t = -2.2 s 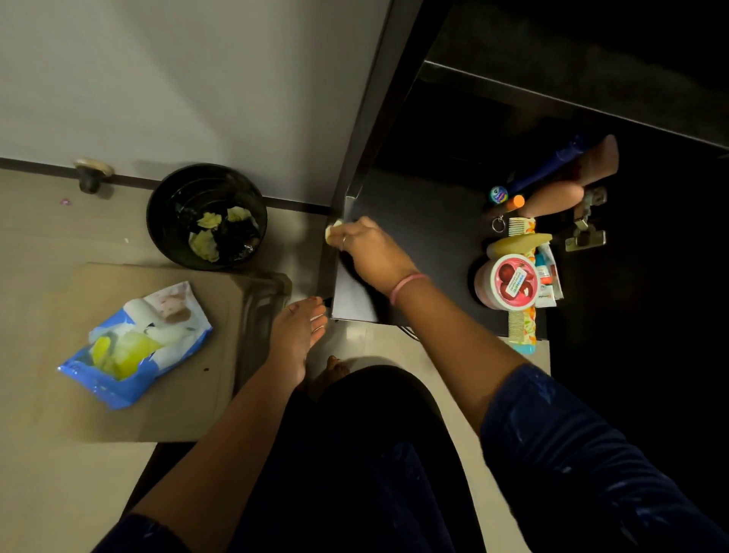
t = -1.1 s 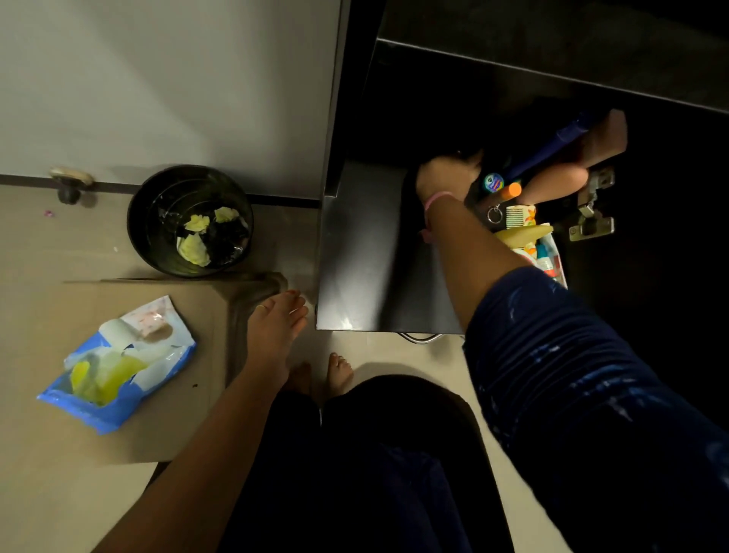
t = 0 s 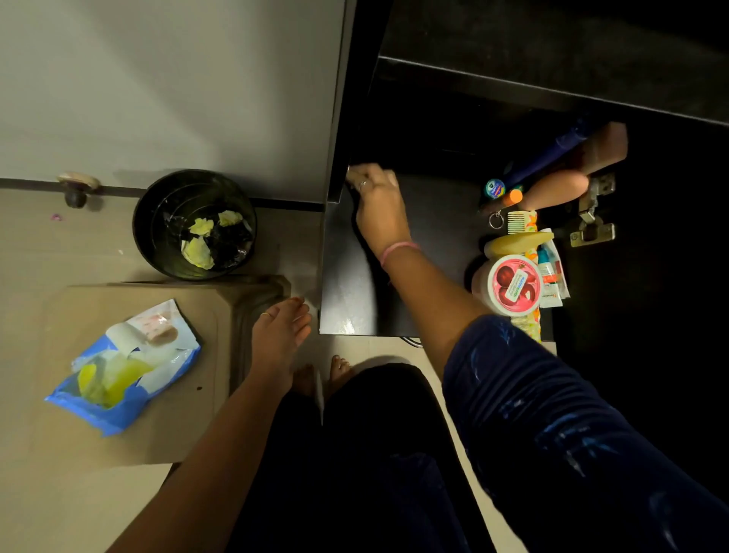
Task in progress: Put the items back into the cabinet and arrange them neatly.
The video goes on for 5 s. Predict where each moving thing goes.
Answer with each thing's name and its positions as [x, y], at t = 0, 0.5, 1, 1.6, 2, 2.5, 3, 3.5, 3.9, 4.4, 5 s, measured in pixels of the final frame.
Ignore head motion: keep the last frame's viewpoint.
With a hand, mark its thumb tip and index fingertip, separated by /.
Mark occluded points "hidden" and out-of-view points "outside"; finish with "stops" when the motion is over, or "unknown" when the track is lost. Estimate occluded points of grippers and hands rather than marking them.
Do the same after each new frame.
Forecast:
crumpled yellow wipe: [350, 172] [316, 262] [438, 197] [343, 223] [324, 284] [316, 291] [460, 331] [425, 319] [450, 239] [446, 250] [308, 370]
left hand: [297, 299]/[303, 299] [288, 311]/[299, 308] [284, 325]/[292, 319] [286, 322]/[294, 320] [276, 318]/[287, 313] [258, 336]/[271, 332] [271, 345]/[281, 334] [279, 338]/[291, 337] [283, 322]/[292, 318] [281, 319]/[290, 316] [260, 338]/[270, 327]
right hand: [376, 201]/[352, 173] [336, 285]/[314, 262] [449, 213]/[443, 185] [362, 247]/[342, 221] [351, 295]/[327, 281] [316, 301]/[307, 288] [462, 352]/[458, 330] [420, 344]/[420, 317] [444, 255]/[447, 237] [425, 276]/[443, 245] [325, 384]/[300, 361]

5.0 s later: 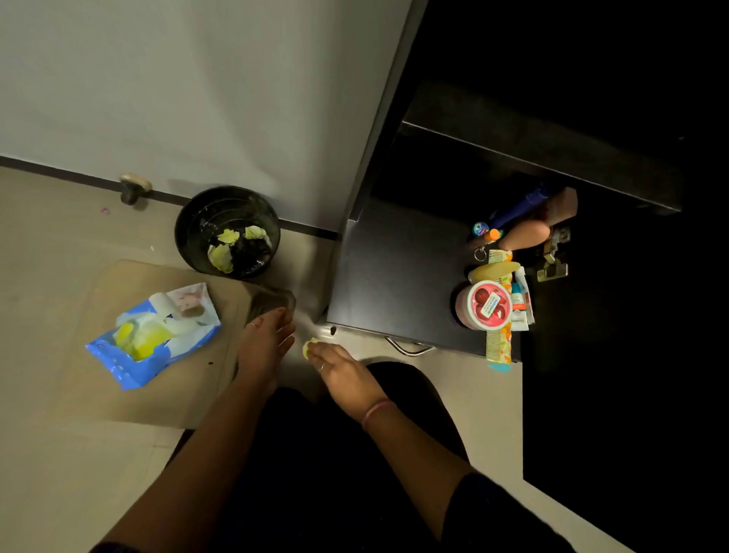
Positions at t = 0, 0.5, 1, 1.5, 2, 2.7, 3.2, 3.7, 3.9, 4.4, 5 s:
crumpled yellow wipe: [310, 348] [236, 275] [131, 222] hidden hidden hidden hidden hidden hidden hidden hidden
round cream jar with red lid: [485, 306] [485, 306] [485, 306] [485, 306] [485, 306] [488, 305] [479, 304] [459, 311] [456, 296] [554, 77] [498, 54]
yellow tube with white cap: [493, 271] [493, 271] [493, 271] [493, 271] [493, 271] [493, 271] [493, 269] [513, 274] [546, 263] [723, 53] [594, 75]
left hand: [277, 312]/[285, 307] [156, 311]/[169, 309] [51, 290]/[53, 294] [92, 303]/[109, 298] [286, 327]/[297, 337] [508, 347]/[490, 305] [510, 325]/[473, 281] [483, 342]/[462, 299] [475, 340]/[463, 276] [604, 151]/[557, 16] [536, 98]/[463, 11]
right hand: [322, 360]/[304, 340] [236, 278]/[239, 270] [185, 201]/[183, 205] [294, 311]/[284, 326] [457, 344]/[466, 341] [518, 324]/[520, 315] [513, 277]/[522, 246] [516, 284]/[525, 268] [549, 270]/[559, 256] outside [593, 78]/[609, 60]

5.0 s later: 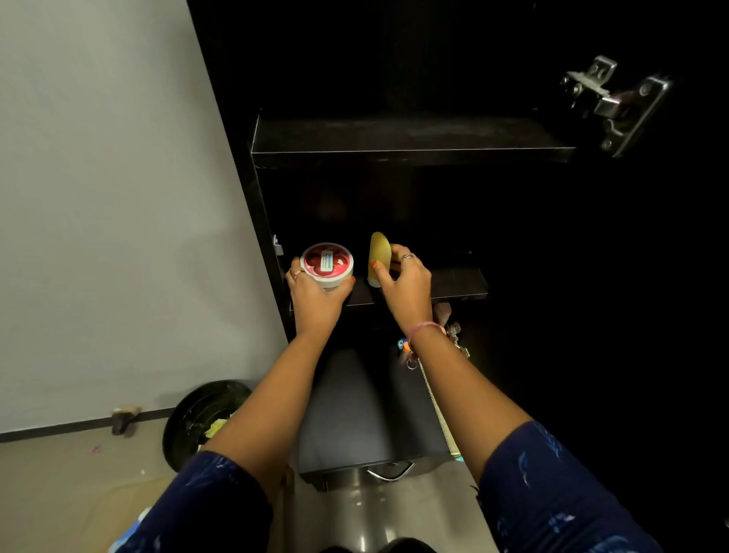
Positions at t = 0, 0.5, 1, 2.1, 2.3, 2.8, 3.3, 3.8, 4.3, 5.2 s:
pair of combs, floral and turquoise: [444, 422] [444, 422] [444, 422] [443, 403] [444, 366] [438, 155] [407, 113] [392, 123] stops
rounded peach tube: [433, 337] [433, 337] [433, 337] [433, 337] [433, 337] [433, 337] [433, 337] [433, 337] [431, 333] [436, 373]
left hand: [355, 278]/[302, 254] [353, 291]/[290, 269] [415, 385]/[392, 375] [410, 372]/[404, 361] [392, 334]/[384, 317] [350, 149]/[318, 129] [345, 104]/[308, 98] [362, 117]/[337, 74] [417, 353]/[404, 336] [412, 357]/[399, 345]
right hand: [377, 261]/[384, 248] [368, 272]/[392, 254] [460, 394]/[465, 383] [472, 428]/[463, 420] [489, 386]/[476, 372] [539, 152]/[550, 135] [483, 87]/[497, 85] [552, 144]/[551, 127] [441, 336]/[444, 321] [439, 361]/[446, 362]

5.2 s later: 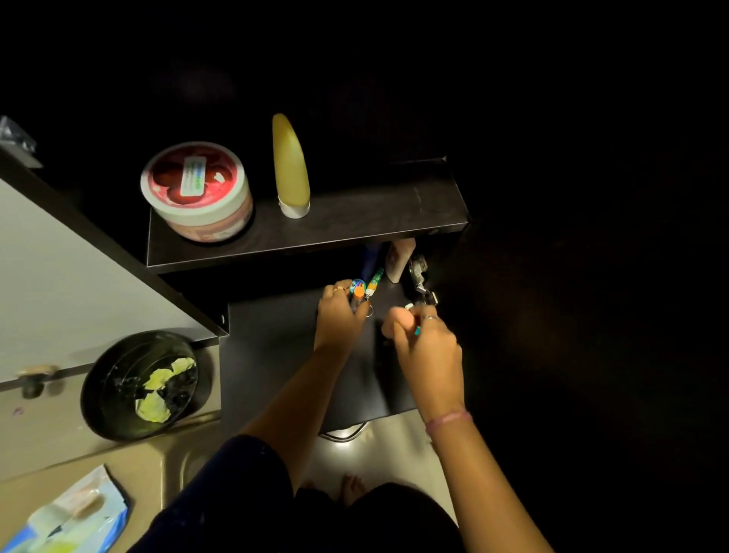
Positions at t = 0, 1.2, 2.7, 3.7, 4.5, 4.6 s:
lip balm stick with orange cap: [358, 295] [373, 143] hidden [347, 185] stops
rounded peach tube: [396, 322] [413, 163] [413, 151] stops
dark blue bottle: [369, 261] [369, 261] [369, 261] [367, 263] [356, 271] [345, 298]
pale pink lotion bottle: [399, 259] [399, 259] [399, 259] [400, 250] [402, 284] [402, 304]
left hand: [365, 306]/[349, 290] [368, 151]/[365, 127] [353, 180]/[341, 140] [376, 271]/[355, 270] [358, 289]/[346, 271] [349, 319]/[340, 294]
right hand: [397, 318]/[407, 317] [416, 122]/[424, 125] [441, 267]/[464, 247] [394, 260]/[402, 266] [400, 292]/[405, 271] [399, 311]/[402, 288]

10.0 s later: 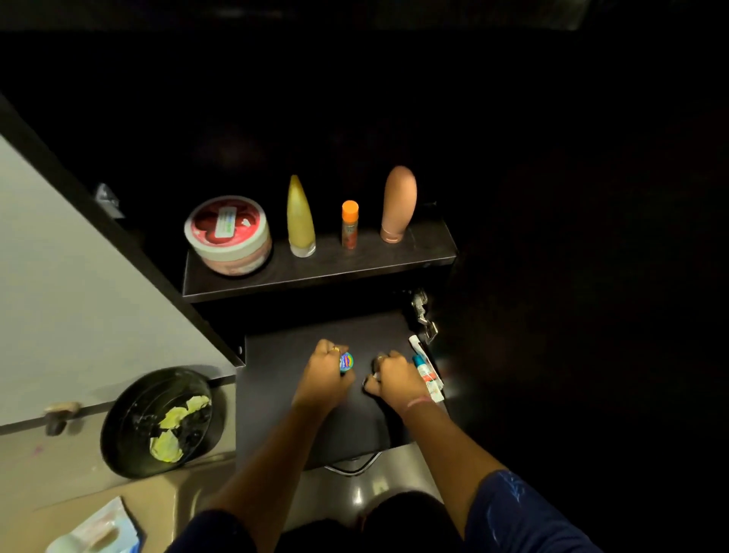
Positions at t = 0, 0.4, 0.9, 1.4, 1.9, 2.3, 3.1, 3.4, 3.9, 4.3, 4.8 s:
tiny blue-green balm jar: [345, 361] [359, 360] [382, 314] [404, 269] [425, 227] stops
green inhaler keychain: [376, 374] [410, 368] [445, 350] [451, 316] [524, 102] outside outside outside outside outside hidden
left hand: [348, 370]/[343, 349] [368, 370]/[361, 331] [424, 250]/[429, 211] [421, 239]/[433, 211] [428, 283]/[426, 273] [370, 292]/[373, 279] [339, 307]/[346, 294] [333, 310]/[340, 295] [346, 319]/[352, 304] [351, 338]/[357, 331] [394, 382]/[395, 384]
right hand: [370, 379]/[377, 373] [400, 368]/[393, 365] [437, 349]/[426, 332] [449, 320]/[436, 300] [532, 71]/[555, 41] outside outside outside outside [465, 296]/[457, 281] [432, 385]/[434, 356]

